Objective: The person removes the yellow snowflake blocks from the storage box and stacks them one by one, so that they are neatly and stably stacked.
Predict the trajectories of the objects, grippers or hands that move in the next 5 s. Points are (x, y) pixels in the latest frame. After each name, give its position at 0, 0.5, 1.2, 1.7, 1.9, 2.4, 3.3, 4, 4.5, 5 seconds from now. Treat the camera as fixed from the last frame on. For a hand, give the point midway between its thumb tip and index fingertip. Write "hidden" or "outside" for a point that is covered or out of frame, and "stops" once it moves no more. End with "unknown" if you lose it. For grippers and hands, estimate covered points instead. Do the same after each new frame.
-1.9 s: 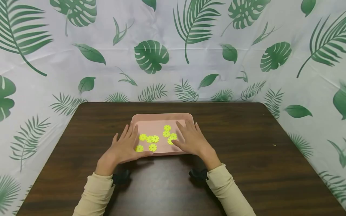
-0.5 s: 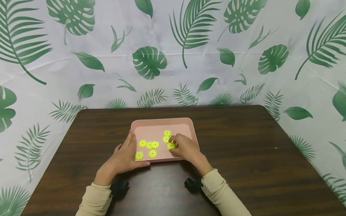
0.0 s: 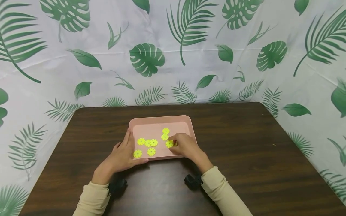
yellow snowflake block: (169, 144) (172, 143) (205, 124) (213, 132) stops
right hand: (170, 145) (172, 144) (206, 126) (214, 133) (215, 133) (213, 128) (169, 142) (173, 145) stops

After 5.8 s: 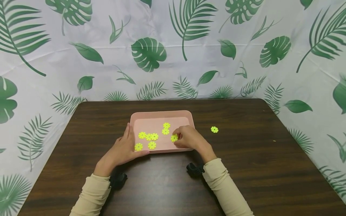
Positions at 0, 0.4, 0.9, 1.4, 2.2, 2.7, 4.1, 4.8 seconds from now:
yellow snowflake block: (175, 138) (175, 137) (182, 130) (195, 122) (216, 126) stops
right hand: (175, 139) (176, 139) (182, 132) (196, 124) (217, 127) stops

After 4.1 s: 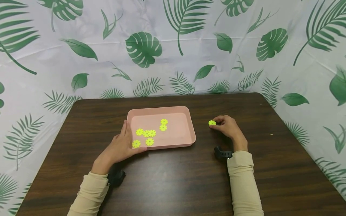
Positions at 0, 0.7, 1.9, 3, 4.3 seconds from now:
right hand: (213, 124) (214, 122) (188, 112) (152, 128) (152, 134)

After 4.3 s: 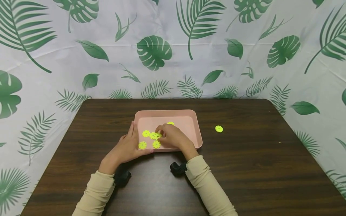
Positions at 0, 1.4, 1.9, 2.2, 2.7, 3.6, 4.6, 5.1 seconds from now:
yellow snowflake block: (158, 136) (160, 136) (166, 132) (171, 128) (183, 123) (216, 120) (220, 127) (219, 128)
right hand: (159, 136) (162, 139) (166, 135) (171, 130) (183, 125) (217, 121) (222, 128) (221, 129)

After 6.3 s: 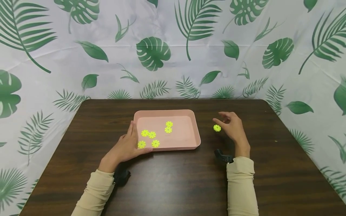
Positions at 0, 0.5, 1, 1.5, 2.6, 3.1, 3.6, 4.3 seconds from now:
yellow snowflake block: (142, 145) (142, 145) (142, 145) (142, 145) (141, 145) (142, 144) (143, 143) (156, 131)
right hand: (218, 116) (201, 112) (183, 111) (162, 117) (143, 145) (143, 144) (144, 145) (156, 133)

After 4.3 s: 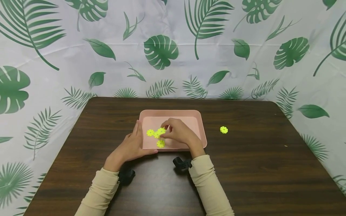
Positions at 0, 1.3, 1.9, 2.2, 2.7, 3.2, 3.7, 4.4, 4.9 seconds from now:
yellow snowflake block: (162, 131) (201, 120) (217, 120) (224, 122) (225, 128) stops
right hand: (162, 134) (202, 123) (218, 122) (225, 123) (228, 128) (226, 129) (227, 129) (226, 119) (207, 115)

